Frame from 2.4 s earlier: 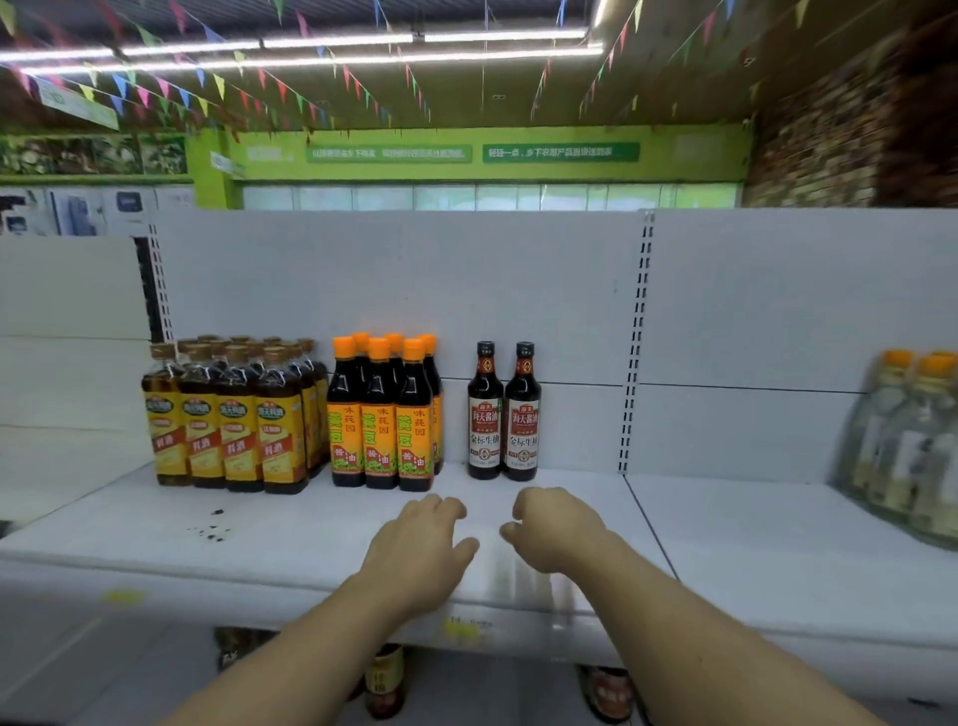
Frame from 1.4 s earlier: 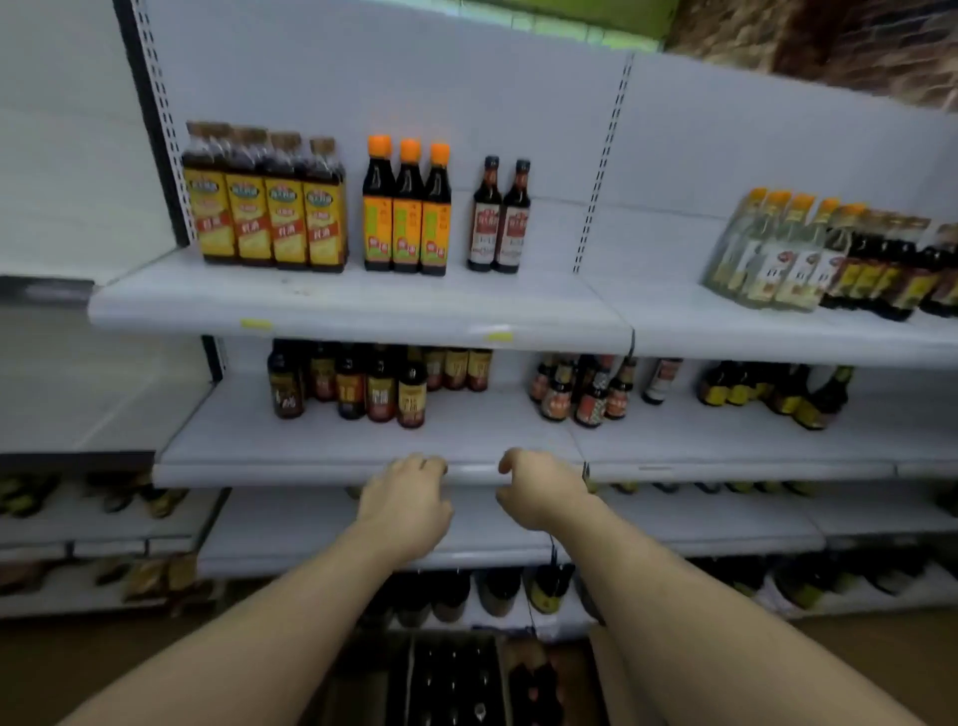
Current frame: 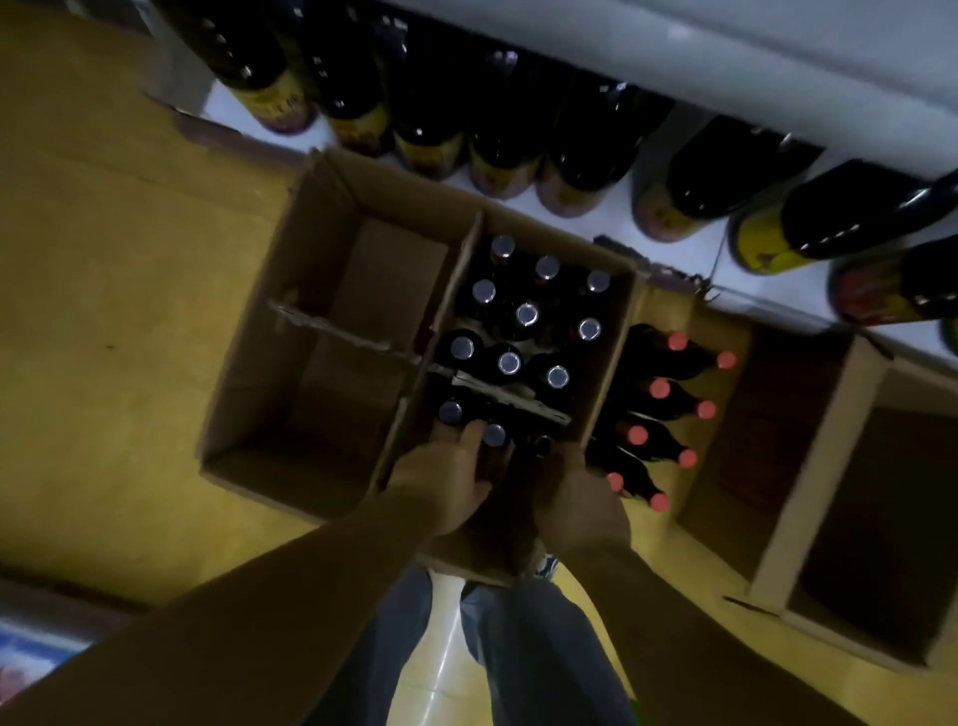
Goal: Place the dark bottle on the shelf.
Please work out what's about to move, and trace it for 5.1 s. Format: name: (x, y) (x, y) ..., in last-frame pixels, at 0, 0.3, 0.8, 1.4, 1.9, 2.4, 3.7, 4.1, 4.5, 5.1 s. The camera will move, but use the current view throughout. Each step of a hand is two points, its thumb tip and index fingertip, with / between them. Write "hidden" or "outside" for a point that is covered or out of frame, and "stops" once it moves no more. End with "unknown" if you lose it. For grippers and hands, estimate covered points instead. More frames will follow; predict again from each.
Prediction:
dark soy sauce bottle with red and white label: (493, 443) (495, 440) (494, 457) outside hidden hidden hidden hidden hidden hidden
dark soy sauce bottle with red and white label: (540, 449) (529, 451) (547, 467) outside hidden hidden hidden hidden hidden hidden
left hand: (489, 482)/(482, 422) (501, 449)/(497, 414) (502, 459)/(496, 431) outside/(583, 717) unknown
right hand: (546, 480)/(555, 459) (530, 451)/(544, 428) (544, 459)/(554, 451) outside unknown

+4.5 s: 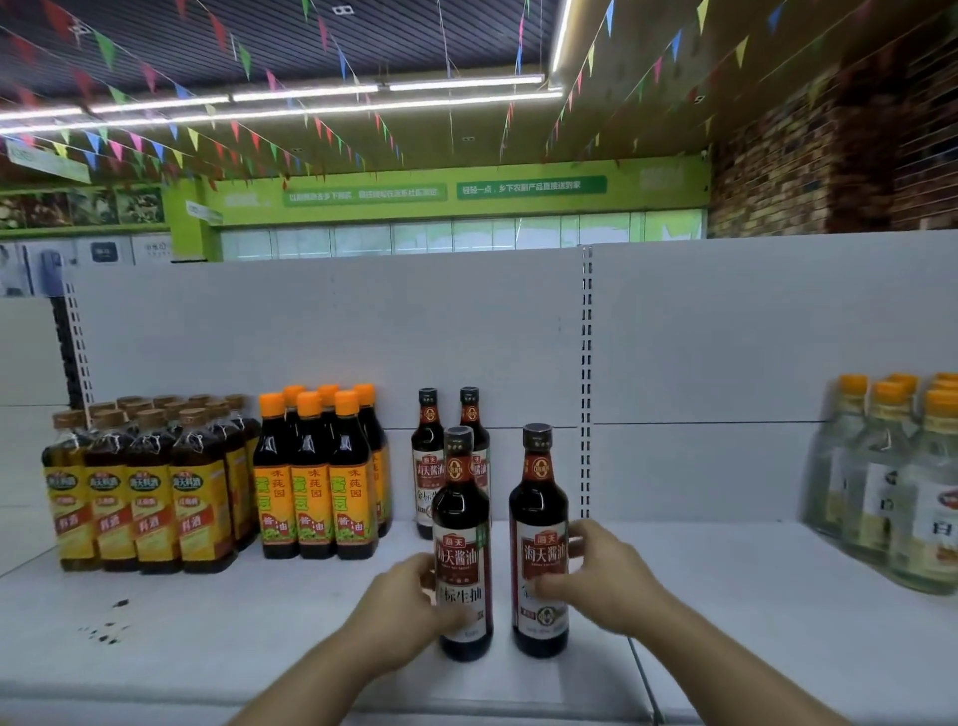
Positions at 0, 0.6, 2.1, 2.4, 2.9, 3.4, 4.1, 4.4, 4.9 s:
dark soy sauce bottle with red and white label: (461, 557) (484, 533) (511, 470) stops
dark soy sauce bottle with red and white label: (539, 551) (550, 531) (553, 470) stops
left hand: (474, 619)/(456, 570) (498, 587)/(480, 554) (514, 501)/(498, 510) (516, 500)/(501, 515) (496, 531)/(485, 538) (440, 569)/(421, 550) outside outside unknown
right hand: (529, 590)/(552, 533) (537, 566)/(562, 519) (547, 494)/(562, 478) (546, 494)/(559, 480) (558, 525)/(576, 519) (473, 575)/(496, 556) outside outside unknown

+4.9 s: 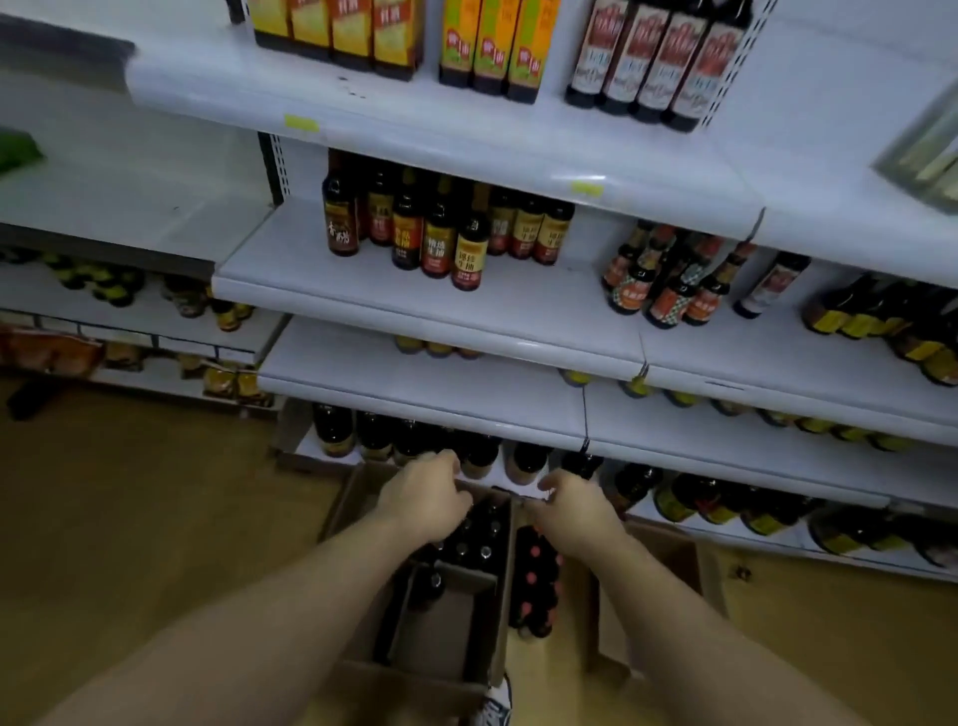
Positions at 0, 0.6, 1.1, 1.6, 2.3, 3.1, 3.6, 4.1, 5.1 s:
dark soy sauce bottle with red and white label: (428, 585) (428, 585) (428, 585) (429, 577) (440, 571) (475, 528) (478, 474) (508, 339) (717, 22)
dark soy sauce bottle with red and white label: (485, 554) (485, 554) (485, 554) (483, 556) (490, 540) (516, 515) (550, 465) (610, 347) (800, 44)
left hand: (469, 489)/(461, 469) (458, 553)/(449, 540) (442, 588)/(431, 568) (442, 583)/(434, 565) (455, 581)/(450, 564) (485, 525)/(478, 515) (509, 432)/(496, 419) (555, 281)/(541, 268) outside
right hand: (526, 499)/(539, 491) (510, 548)/(514, 531) (480, 559)/(485, 540) (482, 557)/(484, 545) (493, 544)/(496, 536) (523, 504)/(534, 495) (556, 424)/(574, 424) (634, 267)/(661, 276) outside

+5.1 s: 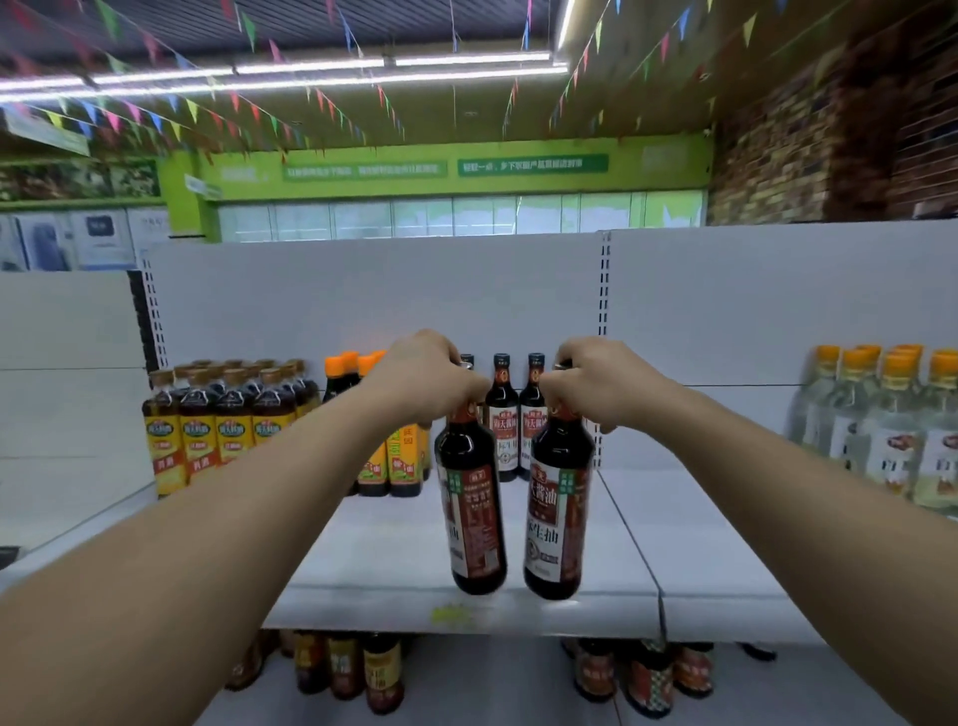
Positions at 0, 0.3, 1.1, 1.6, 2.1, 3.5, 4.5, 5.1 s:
dark soy sauce bottle with red and white label: (472, 498) (482, 475) (491, 478) (489, 478) (490, 477) (469, 446) (468, 434) (468, 433)
dark soy sauce bottle with red and white label: (558, 501) (556, 472) (566, 477) (561, 477) (560, 477) (518, 447) (505, 434) (505, 433)
left hand: (480, 386)/(453, 395) (491, 382)/(473, 393) (504, 398)/(484, 408) (503, 398)/(484, 395) (518, 473)/(474, 449) (489, 492)/(458, 478) (487, 481)/(457, 468) (495, 491)/(466, 473)
right hand: (546, 385)/(561, 392) (541, 378)/(554, 384) (546, 398)/(557, 397) (546, 397)/(560, 382) (539, 484)/(581, 447) (508, 492)/(524, 466) (497, 474)/(510, 458) (500, 492)/(517, 472)

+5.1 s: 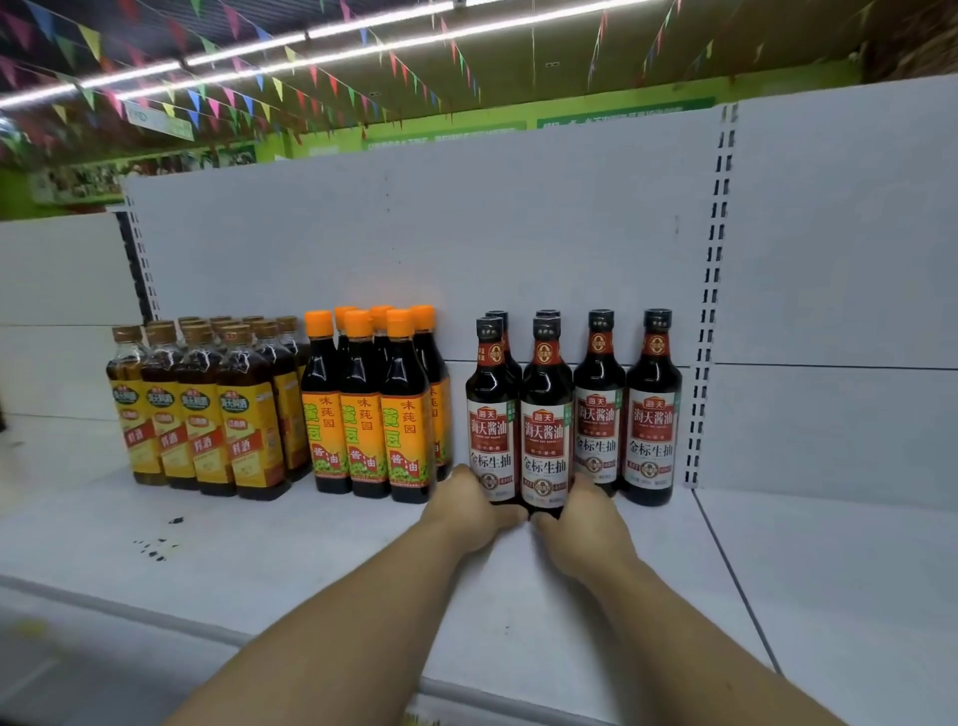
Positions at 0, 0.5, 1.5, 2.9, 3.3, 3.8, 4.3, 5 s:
left hand: (527, 512)/(490, 480) (397, 579)/(395, 519) outside outside outside outside outside outside
right hand: (536, 512)/(564, 483) (510, 561)/(534, 534) outside outside outside outside outside outside

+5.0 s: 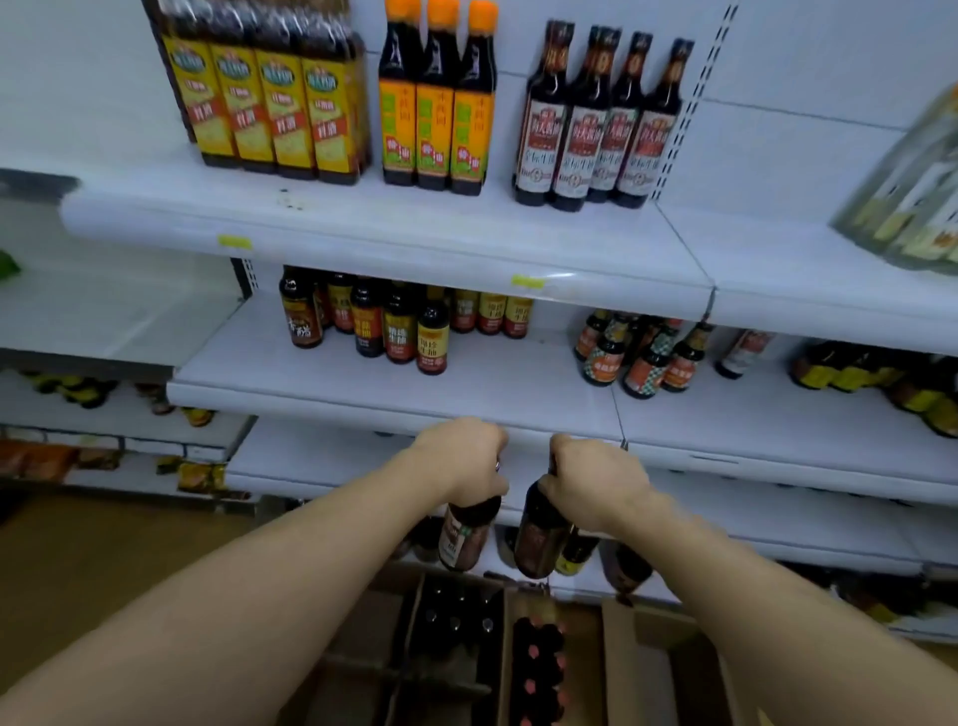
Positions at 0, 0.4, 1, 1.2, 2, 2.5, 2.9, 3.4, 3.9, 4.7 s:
dark soy sauce bottle with red and white label: (467, 525) (514, 449) (610, 281) (625, 230) (626, 152) (621, 163) (617, 160) (603, 172) (601, 175) (615, 160)
dark soy sauce bottle with red and white label: (542, 525) (605, 443) (702, 276) (714, 231) (695, 165) (696, 166) (684, 171) (674, 167) (665, 174) (671, 164)
left hand: (502, 473)/(490, 461) (542, 382)/(519, 374) (649, 169)/(620, 151) (663, 100)/(639, 81) (651, 56)/(639, 43) (657, 74)/(632, 74) (643, 180)/(619, 144) (618, 212)/(595, 183) (604, 239)/(582, 204) (622, 214)/(597, 196)
right hand: (544, 470)/(561, 466) (592, 367)/(622, 364) (707, 147)/(726, 157) (724, 97)/(744, 109) (708, 58)/(718, 72) (693, 78)/(720, 91) (649, 174)/(705, 168) (664, 199)/(670, 168) (640, 222)/(661, 199) (650, 209)/(672, 185)

